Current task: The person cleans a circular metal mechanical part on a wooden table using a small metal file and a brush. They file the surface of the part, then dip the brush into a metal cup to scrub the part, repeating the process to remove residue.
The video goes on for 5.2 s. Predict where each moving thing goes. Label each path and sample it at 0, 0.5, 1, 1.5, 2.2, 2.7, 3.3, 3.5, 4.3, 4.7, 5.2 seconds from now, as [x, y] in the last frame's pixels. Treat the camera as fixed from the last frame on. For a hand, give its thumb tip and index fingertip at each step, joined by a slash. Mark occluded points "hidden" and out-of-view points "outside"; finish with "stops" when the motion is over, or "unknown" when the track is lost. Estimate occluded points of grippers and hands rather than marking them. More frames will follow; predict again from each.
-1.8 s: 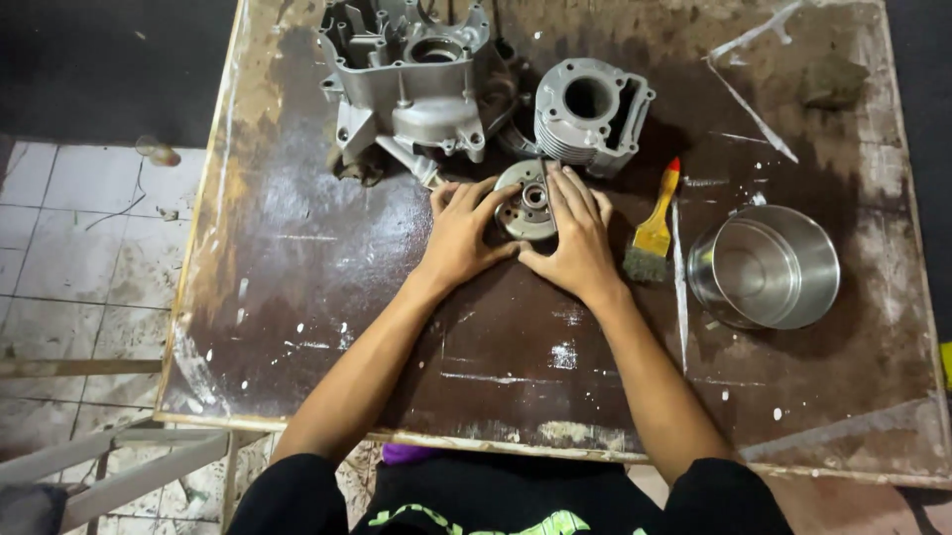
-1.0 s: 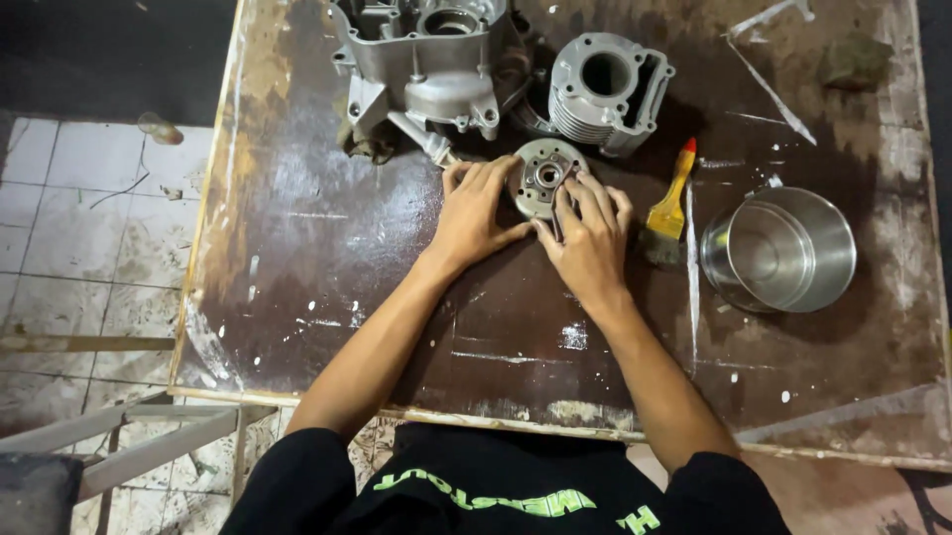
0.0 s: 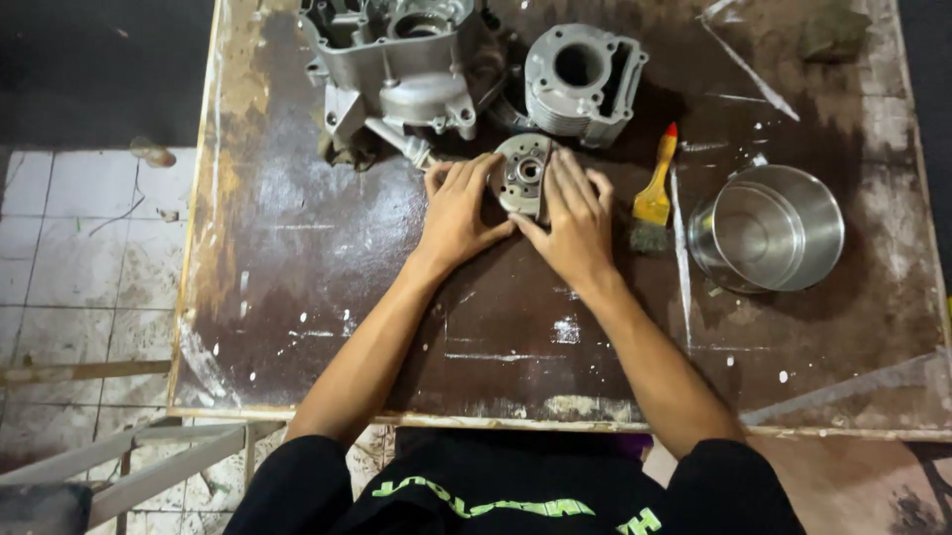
folded brown sandpaper strip: [547, 181] [544, 190] [546, 180] [511, 200] [508, 189] [526, 184] [508, 161] [518, 155] [503, 180] [508, 166] [499, 184]
left hand: [513, 229]/[497, 152] [513, 229]/[495, 153] [511, 234]/[493, 157] [506, 231]/[491, 155] [503, 230]/[474, 150] [500, 223]/[476, 152] [509, 226]/[463, 148] stops
right hand: [519, 216]/[550, 166] [520, 222]/[545, 172] [510, 228]/[547, 158] [491, 234]/[510, 179] [496, 208]/[509, 170] [494, 213]/[540, 158] [502, 205]/[527, 155] [503, 210]/[543, 168] [501, 207]/[502, 179] [504, 197]/[518, 162] [484, 231]/[488, 201]

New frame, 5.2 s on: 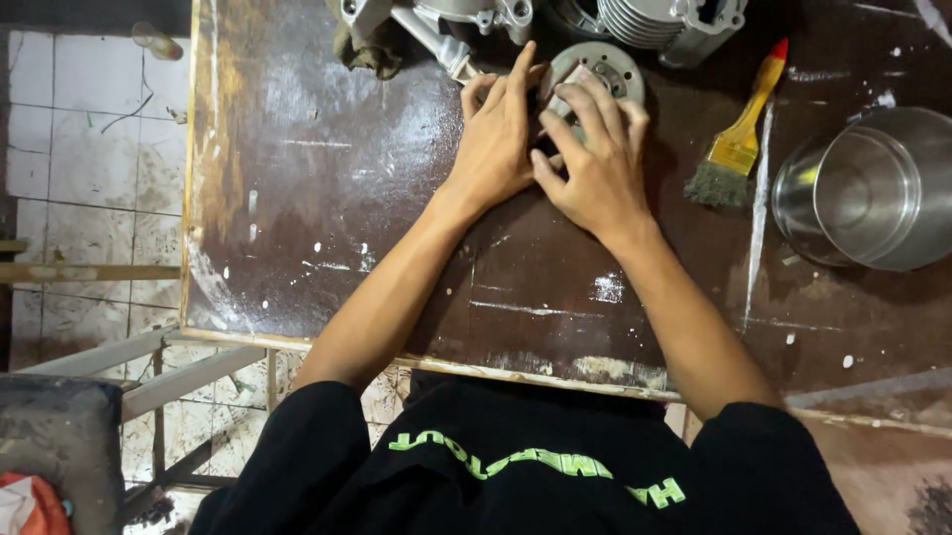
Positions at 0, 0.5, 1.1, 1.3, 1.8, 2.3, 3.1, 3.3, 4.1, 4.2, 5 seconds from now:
folded brown sandpaper strip: [564, 97] [567, 93] [613, 86] [612, 83] [595, 62] [587, 67] [575, 82] [576, 77] [582, 82] [586, 83] [574, 93]
left hand: [552, 153]/[523, 44] [566, 158]/[524, 47] [568, 165]/[525, 45] [570, 166]/[525, 47] [566, 168]/[528, 50] [570, 160]/[524, 46] stops
right hand: [537, 156]/[547, 118] [565, 131]/[574, 94] [617, 113]/[606, 77] [619, 135]/[623, 92] [587, 123]/[614, 60] [572, 124]/[606, 71] [577, 126]/[563, 111] [600, 125]/[575, 93] [558, 142]/[566, 117] [569, 134]/[570, 108] [566, 135]/[567, 101]

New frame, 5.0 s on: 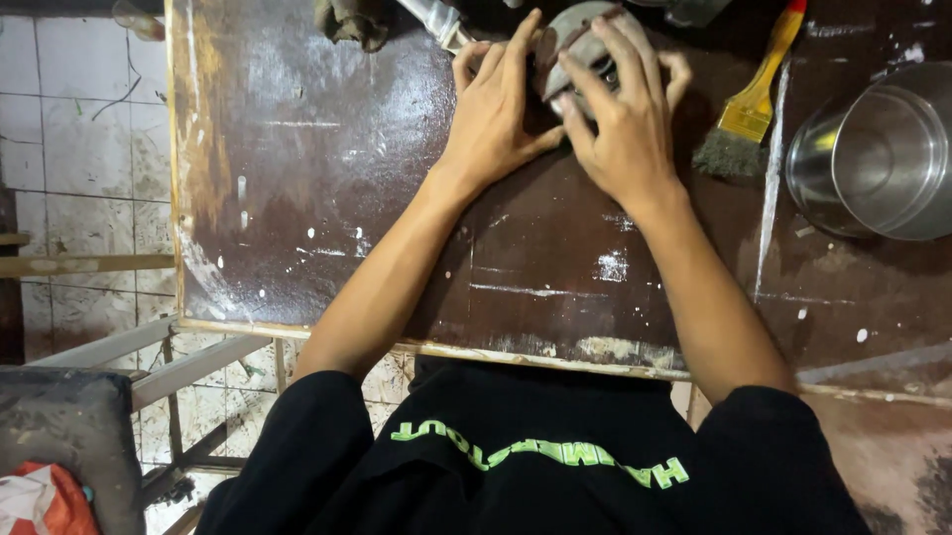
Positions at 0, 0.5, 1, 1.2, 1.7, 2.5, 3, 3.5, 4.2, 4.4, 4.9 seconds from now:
folded brown sandpaper strip: [577, 56] [579, 63] [579, 47] [585, 59] [587, 59] [590, 67] [593, 75] [600, 30] [574, 39] [583, 37] [573, 53]
right hand: [568, 104]/[569, 66] [567, 119]/[567, 70] [553, 108]/[563, 60] [560, 120]/[574, 70] [552, 124]/[575, 65] [561, 125]/[578, 62] [537, 152]/[592, 70] [570, 86]/[611, 28] [552, 96]/[573, 42] [580, 75]/[585, 44] [546, 112]/[553, 75]

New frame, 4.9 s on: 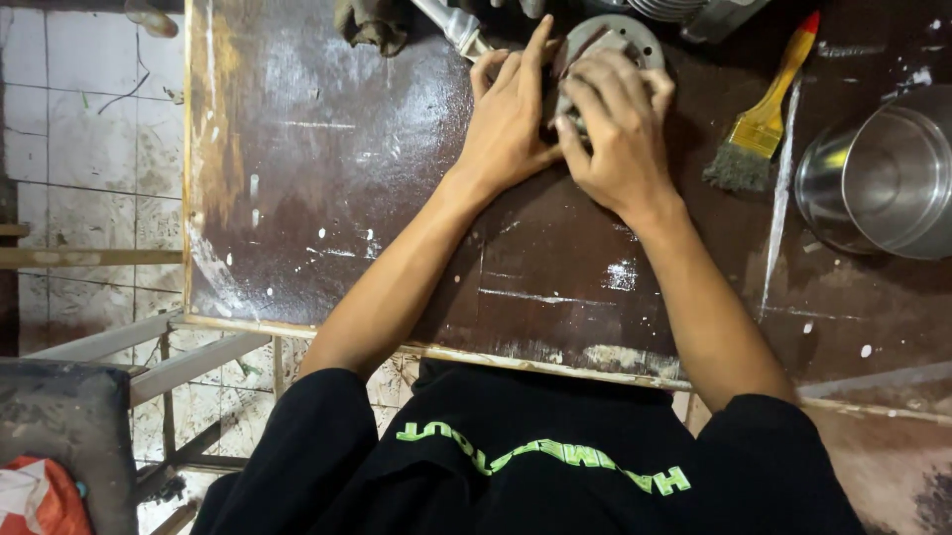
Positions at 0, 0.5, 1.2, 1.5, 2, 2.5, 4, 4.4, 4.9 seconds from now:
folded brown sandpaper strip: [589, 62] [592, 49] [592, 62] [594, 68] [595, 70] [605, 83] hidden [841, 212] [839, 231]
stainless steel cup: [890, 175] [890, 175] [890, 175] [890, 175] [890, 175] [890, 175] [925, 200] [884, 215] [893, 211]
left hand: [571, 141]/[542, 20] [580, 139]/[542, 20] [569, 136]/[537, 20] [558, 131]/[539, 23] [564, 148]/[541, 28] [565, 145]/[539, 23] [590, 151]/[552, 30] [585, 149]/[546, 37] [581, 150]/[545, 40]
right hand: [560, 120]/[569, 84] [574, 104]/[600, 51] [569, 119]/[580, 86] [558, 122]/[581, 81] [564, 133]/[593, 65] [561, 149]/[598, 80] [860, 199]/[873, 178] [830, 218]/[845, 223] [783, 269]/[830, 245]

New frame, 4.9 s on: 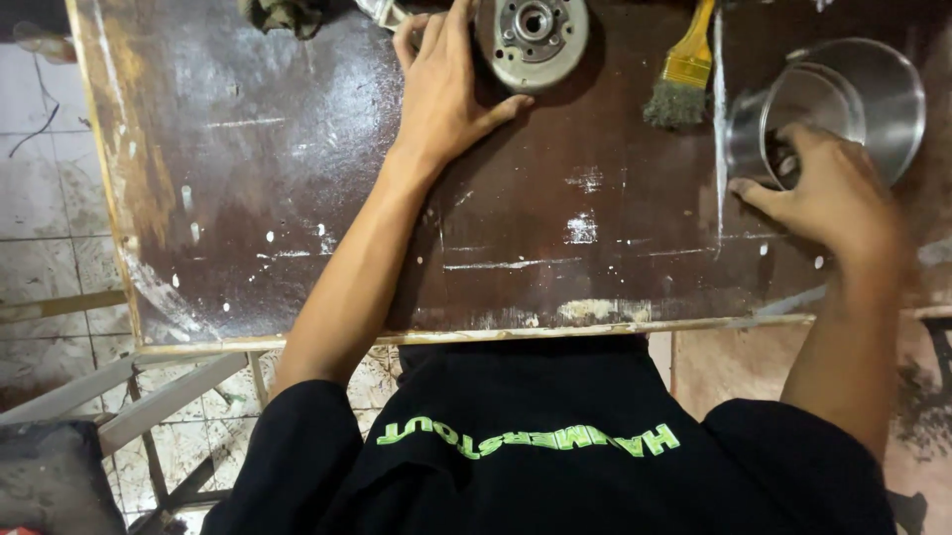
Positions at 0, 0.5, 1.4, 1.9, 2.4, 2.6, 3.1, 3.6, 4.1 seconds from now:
folded brown sandpaper strip: [782, 152] hidden hidden hidden [546, 69] [574, 48] [572, 65] [541, 68] [533, 32]
stainless steel cup: [829, 122] [900, 87] [875, 62] [860, 47] stops
right hand: [735, 198]/[776, 168] [797, 98]/[849, 67] unknown

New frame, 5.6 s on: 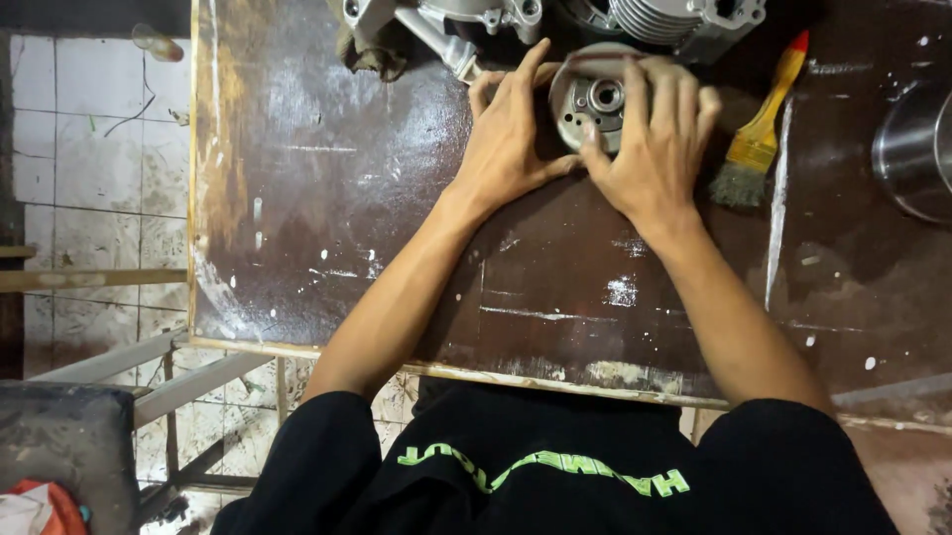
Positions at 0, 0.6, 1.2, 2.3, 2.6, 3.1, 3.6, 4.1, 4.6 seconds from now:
folded brown sandpaper strip: [608, 65] [593, 74] [580, 111] [584, 139] [595, 132] [608, 124] [628, 102] [641, 98] [642, 88]
left hand: [578, 163]/[538, 42] [575, 162]/[539, 42] [559, 158]/[541, 45] [574, 169]/[537, 47] [579, 168]/[537, 48] stops
right hand: [590, 133]/[619, 78] [566, 138]/[588, 94] [554, 153]/[581, 114] [600, 149]/[611, 139] [605, 147]/[617, 132] [624, 130]/[628, 125] [610, 131]/[631, 123] [605, 132]/[636, 118] [646, 123]/[668, 90]

